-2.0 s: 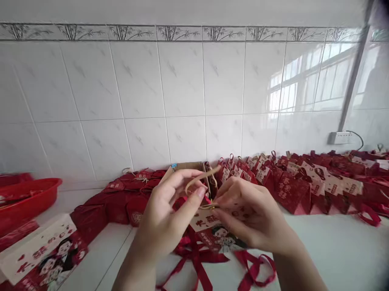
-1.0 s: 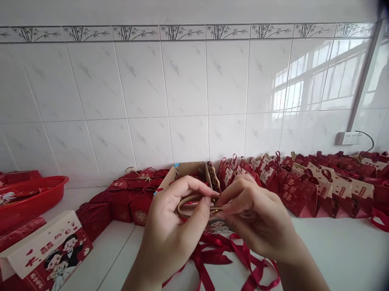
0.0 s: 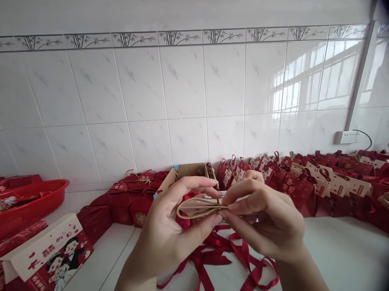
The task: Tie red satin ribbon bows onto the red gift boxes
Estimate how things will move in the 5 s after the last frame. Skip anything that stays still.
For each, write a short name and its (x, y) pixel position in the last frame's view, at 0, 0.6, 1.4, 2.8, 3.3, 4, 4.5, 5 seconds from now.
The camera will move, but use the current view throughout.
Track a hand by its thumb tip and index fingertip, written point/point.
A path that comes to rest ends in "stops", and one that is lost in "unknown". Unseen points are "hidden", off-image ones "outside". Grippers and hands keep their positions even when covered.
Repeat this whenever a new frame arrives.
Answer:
red and cream gift box with wedding couple: (214, 210) (219, 195) (215, 206) (303, 197) (303, 197) (303, 197) hidden hidden
tan strap handle: (193, 209) (194, 207) (195, 196) hidden hidden hidden hidden hidden
red and cream gift box with wedding couple: (52, 255) (52, 255) (52, 255) hidden hidden (229, 220) (281, 186) (302, 185)
bunch of red satin ribbons: (204, 253) (204, 253) (204, 253) (204, 253) (204, 253) (204, 253) (204, 253) (187, 225)
left hand: (219, 211)/(215, 186) (221, 205)/(213, 189) (214, 191)/(204, 188) unknown
right hand: (229, 207)/(236, 219) (234, 202)/(236, 216) (219, 201)/(224, 182) unknown

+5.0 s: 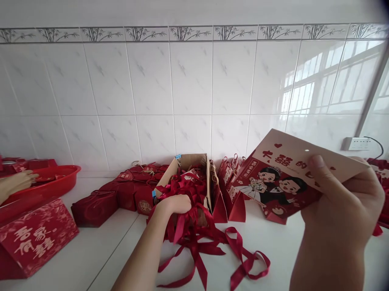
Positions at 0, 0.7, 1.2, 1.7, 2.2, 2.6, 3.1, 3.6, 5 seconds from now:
red and cream gift box with wedding couple: (286, 178) (281, 181) (233, 233) (228, 233) (226, 220) (219, 224) (217, 222) (231, 210) (218, 240)
bunch of red satin ribbons: (185, 214) (180, 210) (184, 225) (182, 244) (178, 246) stops
dark red strap handle: hidden hidden hidden hidden hidden (200, 189) (193, 188) (205, 212) hidden
left hand: (195, 201)/(194, 197) (183, 165)/(178, 155) (197, 179)/(191, 170) (207, 201)/(219, 195) (187, 177)/(189, 162) (211, 192)/(211, 187) (205, 187)/(204, 187) (201, 204)/(218, 215) (209, 210)/(217, 225)
right hand: (308, 160)/(325, 169) (305, 160)/(319, 165) (236, 193)/(224, 182) (234, 186)/(238, 186) (225, 194)/(217, 188) (215, 208)/(203, 202) (218, 207)/(208, 207) (242, 187)/(242, 171) (219, 208)/(208, 215)

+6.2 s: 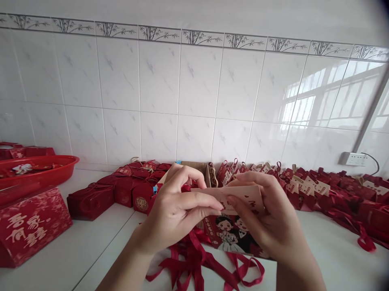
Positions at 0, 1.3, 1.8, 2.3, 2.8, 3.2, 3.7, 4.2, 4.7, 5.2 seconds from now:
red and cream gift box with wedding couple: (232, 222) (225, 223) (234, 213) (225, 238) (225, 242) (226, 243) (222, 240) (219, 235) (222, 221) (221, 223)
dark red strap handle: (210, 209) (213, 208) (227, 190) (195, 180) (202, 204) (206, 207) (207, 212) (216, 223) (209, 211) (203, 211)
left hand: (214, 204)/(222, 209) (216, 196)/(210, 182) (221, 206)/(221, 207) (184, 170)/(187, 172) (199, 185)/(200, 180) (216, 202)/(217, 200) (218, 207)/(218, 201) (212, 212)/(225, 216) (220, 227)/(226, 194) (220, 228)/(224, 192)
right hand: (236, 200)/(237, 182) (228, 201)/(238, 194) (246, 182)/(260, 178) (226, 201)/(238, 194) (224, 216)/(238, 209) (226, 221)/(237, 212) (228, 215)/(237, 212) (230, 215)/(241, 210) (233, 217)/(245, 224) (232, 220)/(243, 230)

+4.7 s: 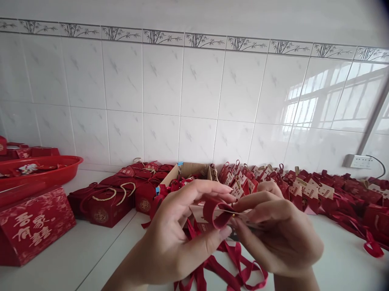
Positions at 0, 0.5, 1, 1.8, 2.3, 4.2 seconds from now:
red and cream gift box with wedding couple: (228, 222) (227, 225) (225, 225) (230, 219) (259, 211) (245, 214)
red floral gift box with gold characters: (34, 227) (34, 227) (34, 227) (34, 227) (34, 227) (179, 186)
dark red strap handle: (214, 213) (208, 213) (210, 213) (212, 216) (259, 168) hidden
left hand: (225, 229)/(231, 196) (225, 229)/(229, 194) (219, 220)/(225, 193) (216, 213)/(219, 195) (200, 180)/(191, 154) (161, 167)/(123, 125)
right hand: (237, 219)/(250, 226) (237, 222)/(248, 232) (234, 220)/(246, 224) (230, 218)/(227, 218) (262, 179)/(267, 179) unknown

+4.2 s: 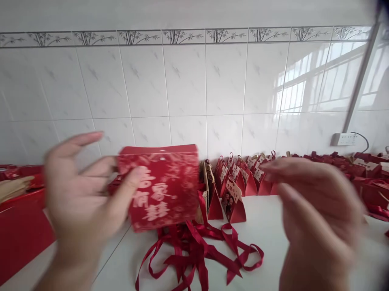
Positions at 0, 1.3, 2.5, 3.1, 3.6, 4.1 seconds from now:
red floral gift box with gold characters: (159, 188) (249, 181) (239, 203) (223, 218) (209, 227) (209, 236)
bunch of red satin ribbons: (187, 247) (186, 230) hidden (174, 207) (172, 211) (171, 211)
dark red strap handle: hidden hidden hidden hidden (188, 160) (198, 172)
left hand: (141, 172)/(94, 137) (193, 212)/(190, 209) unknown

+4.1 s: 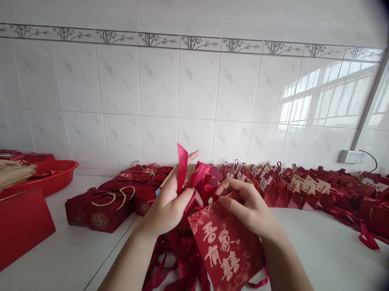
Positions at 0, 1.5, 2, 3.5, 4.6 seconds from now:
red floral gift box with gold characters: (226, 245) (232, 248) (227, 238) (239, 263) (241, 261)
bunch of red satin ribbons: (185, 214) (190, 229) (190, 263) stops
dark red strap handle: (214, 175) (219, 182) (216, 186) (220, 205) (218, 199)
left hand: (198, 184)/(195, 152) (202, 186)/(204, 185) (218, 196)/(215, 197) (213, 201)/(206, 218) (211, 193)/(214, 198)
right hand: (218, 198)/(215, 200) (228, 188)/(226, 198) (223, 194)/(218, 192) (221, 204)/(235, 217) (224, 204)/(225, 214)

